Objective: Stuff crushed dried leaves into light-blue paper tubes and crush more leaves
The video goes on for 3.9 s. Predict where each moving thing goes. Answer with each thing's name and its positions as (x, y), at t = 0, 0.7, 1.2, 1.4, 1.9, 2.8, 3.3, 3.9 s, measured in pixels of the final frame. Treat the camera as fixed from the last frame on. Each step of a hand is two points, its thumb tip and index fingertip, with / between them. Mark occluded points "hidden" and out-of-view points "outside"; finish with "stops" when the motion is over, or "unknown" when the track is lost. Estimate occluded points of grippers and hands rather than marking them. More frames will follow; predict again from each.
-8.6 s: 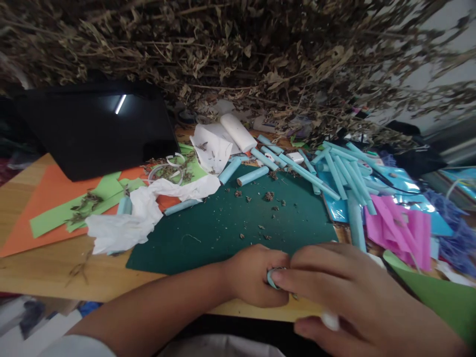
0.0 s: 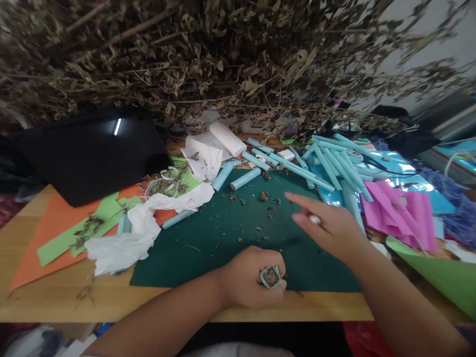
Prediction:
light-blue paper tube filled with leaves: (270, 277) (269, 279) (267, 280) (262, 279) (268, 279) (267, 277) (262, 277) (256, 276)
white pen: (315, 219) (310, 210) stops
left hand: (282, 288)/(274, 287) (283, 288)/(274, 288) (282, 296)/(273, 292) (284, 297)/(274, 294) (287, 299)/(274, 286) (283, 296)/(276, 288) (277, 288)/(299, 285) (271, 290)/(276, 292)
right hand: (292, 217)/(283, 196) (273, 207)/(271, 208) (285, 280)/(284, 286) (275, 291)/(271, 296) (284, 285)/(276, 289) (278, 295)/(267, 235) (260, 287)/(228, 232) (267, 299)/(229, 242)

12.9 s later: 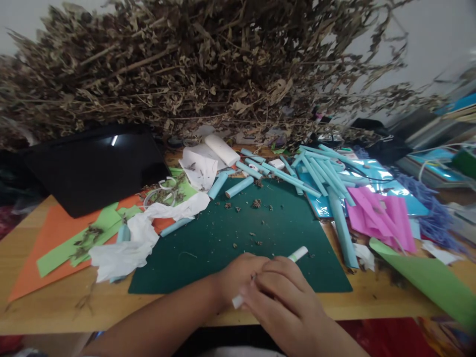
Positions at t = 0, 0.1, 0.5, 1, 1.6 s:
white pen: (272, 277) (272, 278) (276, 277) (268, 271) (300, 235)
right hand: (248, 296)/(242, 294) (258, 300)/(252, 301) (266, 328)/(259, 307) (262, 331)/(252, 291) (301, 234)/(291, 232)

